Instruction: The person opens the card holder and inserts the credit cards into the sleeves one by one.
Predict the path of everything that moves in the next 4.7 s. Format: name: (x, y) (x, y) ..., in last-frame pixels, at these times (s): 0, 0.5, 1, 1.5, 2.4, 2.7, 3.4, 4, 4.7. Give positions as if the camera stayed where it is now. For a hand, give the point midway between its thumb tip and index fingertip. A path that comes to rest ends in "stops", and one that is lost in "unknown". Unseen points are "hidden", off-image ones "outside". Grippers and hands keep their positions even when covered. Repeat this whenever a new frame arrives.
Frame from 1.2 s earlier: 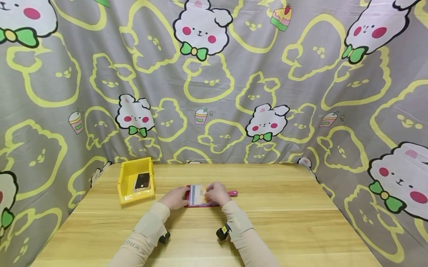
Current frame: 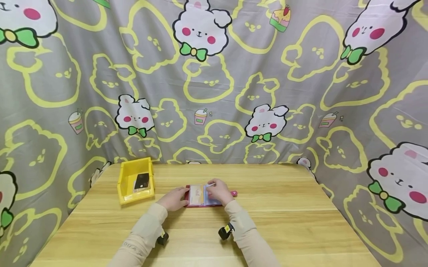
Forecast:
left hand: (188, 197) (183, 188) (167, 176) (147, 167) (136, 175) stops
right hand: (207, 188) (219, 186) (225, 204) (227, 208) unknown

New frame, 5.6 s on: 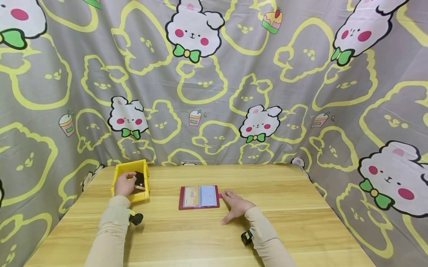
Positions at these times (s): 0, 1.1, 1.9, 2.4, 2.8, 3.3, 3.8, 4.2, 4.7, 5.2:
black credit card: (139, 179) (137, 176) (149, 164) (175, 173) (188, 184) (194, 193) (195, 195) (198, 196) (202, 195) (207, 195)
left hand: (134, 177) (128, 176) (143, 166) (170, 175) (183, 187) (190, 197) (193, 200) (194, 198) (197, 197) (202, 200)

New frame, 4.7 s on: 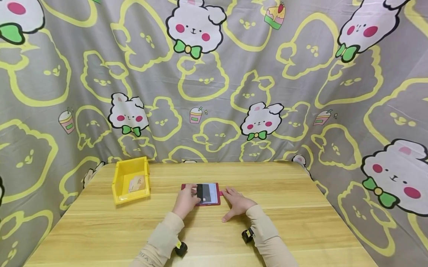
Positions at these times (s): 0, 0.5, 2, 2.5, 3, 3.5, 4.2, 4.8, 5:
black credit card: (203, 193) (208, 193) (199, 191) (192, 194) stops
left hand: (198, 194) (203, 197) (197, 191) (178, 194) (158, 185) (139, 171) (135, 172) stops

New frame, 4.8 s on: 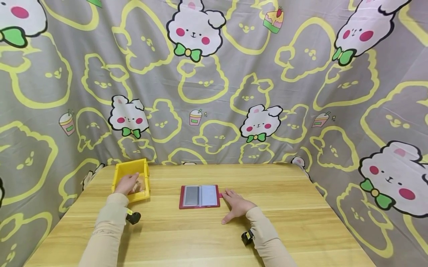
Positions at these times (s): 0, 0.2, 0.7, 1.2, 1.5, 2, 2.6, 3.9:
cream and orange card: (138, 185) (138, 185) (139, 181) (139, 179) (140, 180) (137, 181) (138, 180) (152, 166)
left hand: (133, 175) (133, 175) (132, 174) (132, 174) (135, 178) (130, 180) (130, 177) (146, 170)

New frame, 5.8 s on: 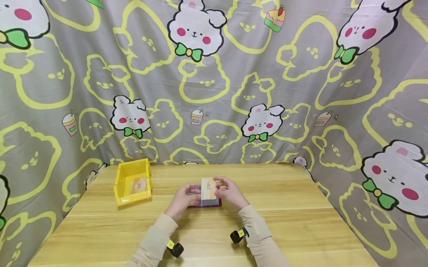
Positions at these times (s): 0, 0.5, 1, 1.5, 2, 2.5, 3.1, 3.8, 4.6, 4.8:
cream and orange card: (208, 188) (215, 185) (215, 184) (215, 184) (211, 187) (208, 190) (206, 191) (202, 194) (197, 195) (195, 195)
left hand: (200, 192) (183, 187) (186, 199) stops
right hand: (214, 187) (221, 183) (221, 183) (222, 183) (217, 186) (213, 189) (211, 191) (206, 194) (202, 195) (200, 196)

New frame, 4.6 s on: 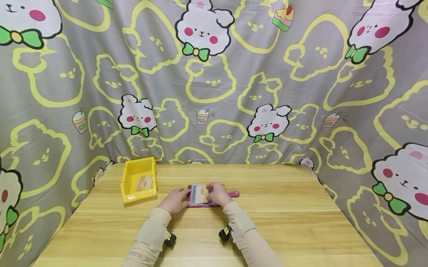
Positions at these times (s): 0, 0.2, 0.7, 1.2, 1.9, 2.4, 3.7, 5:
left hand: (190, 198) (190, 198) (189, 198) (189, 198) (188, 199) (181, 186) (144, 178) (143, 172)
right hand: (207, 195) (205, 195) (202, 192) (202, 193) (201, 192) (222, 184) unknown

